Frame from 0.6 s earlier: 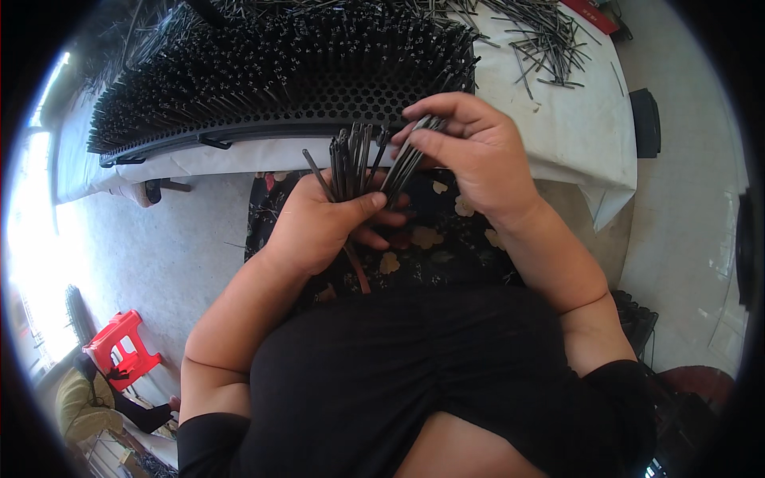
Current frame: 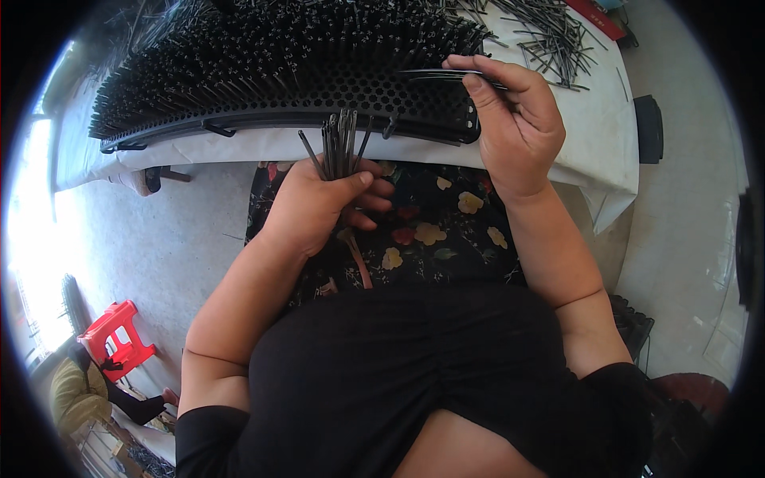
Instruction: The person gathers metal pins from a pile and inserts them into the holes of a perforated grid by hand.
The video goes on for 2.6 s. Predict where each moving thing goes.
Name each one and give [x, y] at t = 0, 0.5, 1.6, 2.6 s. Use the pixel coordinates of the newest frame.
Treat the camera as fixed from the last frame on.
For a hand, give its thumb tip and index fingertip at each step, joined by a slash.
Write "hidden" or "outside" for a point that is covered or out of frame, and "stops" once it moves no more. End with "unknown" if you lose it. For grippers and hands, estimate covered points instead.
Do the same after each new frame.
right hand: [468, 77]/[474, 63] [452, 83]/[451, 73] [398, 52]/[377, 32] [413, 117]/[413, 80]

